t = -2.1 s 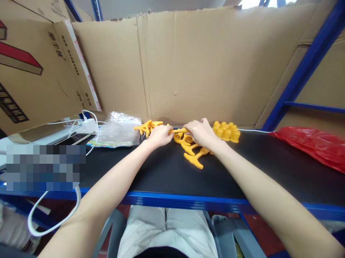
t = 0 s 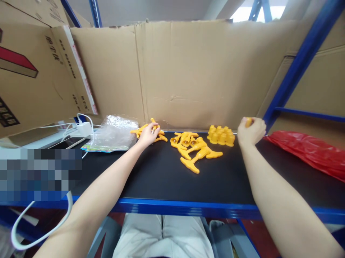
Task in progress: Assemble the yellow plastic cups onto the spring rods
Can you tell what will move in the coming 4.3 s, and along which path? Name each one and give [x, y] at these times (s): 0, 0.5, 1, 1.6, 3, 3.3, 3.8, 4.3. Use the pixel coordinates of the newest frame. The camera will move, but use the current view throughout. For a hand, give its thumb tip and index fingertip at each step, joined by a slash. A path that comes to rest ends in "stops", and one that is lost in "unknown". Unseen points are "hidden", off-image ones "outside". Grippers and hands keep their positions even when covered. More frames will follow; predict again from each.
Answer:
yellow plastic cup: [249, 123] hidden hidden [236, 140] stops
yellow T-handle corkscrew rod: [191, 164] [191, 164] [191, 164] [191, 164] [191, 164] [190, 164] [181, 157] [175, 140]
yellow plastic cup: [201, 154] [201, 154] [201, 154] [201, 154] [201, 154] [200, 154] [195, 151] [189, 140]
left hand: [159, 128]/[159, 126] [158, 135]/[156, 122] [156, 134]/[153, 125] [156, 136]/[154, 127] [158, 139]/[158, 132] [159, 140]/[159, 132] [159, 142]/[159, 131] [174, 136]/[174, 130]
right hand: [245, 121]/[248, 119] [238, 134]/[238, 136] unknown

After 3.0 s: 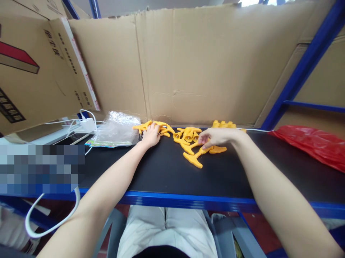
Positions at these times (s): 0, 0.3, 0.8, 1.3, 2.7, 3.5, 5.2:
yellow T-handle corkscrew rod: [194, 159] [193, 159] [184, 152] [178, 135] [172, 133] [171, 132] [169, 126]
yellow plastic cup: [203, 150] [203, 149] [198, 146] [192, 135] hidden [182, 132] hidden
left hand: [161, 135]/[161, 128] [161, 135]/[161, 128] [162, 137]/[162, 126] [177, 131]/[177, 125] [170, 136]/[172, 131] [171, 135]/[171, 131] [169, 129]/[170, 132]
right hand: [204, 149]/[201, 146] [206, 153]/[200, 151] [198, 151]/[194, 148] [190, 139]/[188, 135] [181, 138]/[180, 137] [185, 134]/[184, 133] [224, 125]/[231, 124]

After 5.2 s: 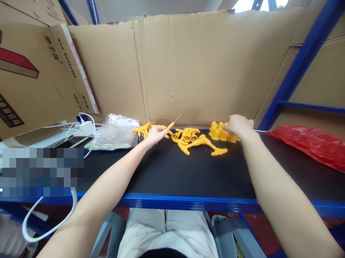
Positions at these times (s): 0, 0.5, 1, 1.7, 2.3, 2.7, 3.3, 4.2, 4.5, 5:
yellow T-handle corkscrew rod: [168, 128] [166, 125] [160, 125] [153, 124] [152, 125] hidden hidden hidden hidden hidden
yellow T-handle corkscrew rod: [218, 151] [218, 151] [218, 151] [218, 151] [218, 151] [219, 146] [197, 128] [171, 132] stops
yellow plastic cup: [205, 140] [205, 140] [205, 140] [205, 140] [207, 139] [212, 128] [211, 115] [184, 133] stops
left hand: [168, 131]/[169, 134] [167, 129]/[168, 131] [163, 129]/[164, 128] [160, 131]/[154, 121] [154, 130]/[154, 124] [156, 134]/[156, 125] [160, 127]/[160, 122] [173, 135]/[175, 128] stops
right hand: [222, 126]/[229, 125] [244, 138]/[245, 134] [242, 132]/[246, 128] [210, 135]/[214, 132] [203, 141]/[205, 140] [211, 130]/[212, 127] [208, 112]/[205, 110] [186, 135]/[183, 132] stops

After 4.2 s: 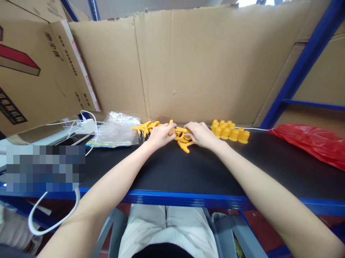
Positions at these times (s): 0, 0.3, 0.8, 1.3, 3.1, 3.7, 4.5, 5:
yellow T-handle corkscrew rod: [172, 129] [172, 128] [171, 129] [171, 129] [153, 118] [153, 122] [153, 121] [150, 124]
yellow plastic cup: [185, 130] [185, 129] [185, 129] [185, 130] [222, 135] hidden hidden hidden
left hand: [174, 133]/[176, 126] [173, 133]/[175, 125] [173, 133]/[174, 126] [171, 133]/[173, 126] [158, 127]/[159, 118] [157, 130]/[159, 122] [162, 130]/[161, 121] [159, 129]/[160, 124]
right hand: [187, 133]/[184, 130] [185, 132]/[184, 129] [185, 132]/[184, 129] [186, 133]/[184, 129] [223, 133]/[224, 130] [198, 143]/[194, 139] [202, 146]/[198, 143] [200, 147]/[197, 145]

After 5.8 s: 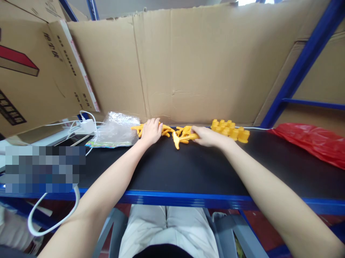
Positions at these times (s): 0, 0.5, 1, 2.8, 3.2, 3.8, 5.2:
yellow T-handle corkscrew rod: [177, 140] [172, 126] [173, 127] [151, 120] [151, 119] [151, 123] [149, 122]
yellow plastic cup: [194, 135] [187, 129] [187, 130] [233, 138] stops
yellow T-handle corkscrew rod: hidden hidden hidden [181, 139] [181, 139] [181, 139] [177, 132]
left hand: [162, 124]/[161, 120] [173, 130]/[174, 123] [175, 131]/[175, 124] [152, 126]/[155, 121] [153, 127]/[156, 121] [151, 129]/[156, 123] [150, 122]/[151, 121]
right hand: [195, 139]/[193, 137] [185, 131]/[185, 129] [186, 132]/[186, 130] [232, 135]/[234, 129] [235, 128]/[234, 126] [189, 135]/[188, 130] [183, 137]/[180, 137]

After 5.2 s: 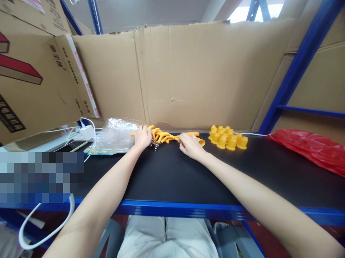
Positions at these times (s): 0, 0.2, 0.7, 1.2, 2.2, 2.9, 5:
yellow T-handle corkscrew rod: [176, 138] [176, 136] [177, 129] [173, 130] [176, 142] [169, 133] [157, 129]
yellow plastic cup: hidden hidden [185, 129] [183, 131] [185, 142] [180, 135] [212, 138]
left hand: [150, 129]/[150, 127] [161, 132]/[162, 126] [170, 145]/[172, 140] [169, 140]/[169, 126] [172, 148]/[174, 148] [173, 136]/[172, 132] [156, 131]/[155, 128]
right hand: [182, 144]/[179, 144] [185, 137]/[182, 138] [187, 134]/[183, 134] [186, 134]/[183, 135] [186, 144]/[185, 143] [181, 137]/[180, 132] [206, 135]/[208, 134]

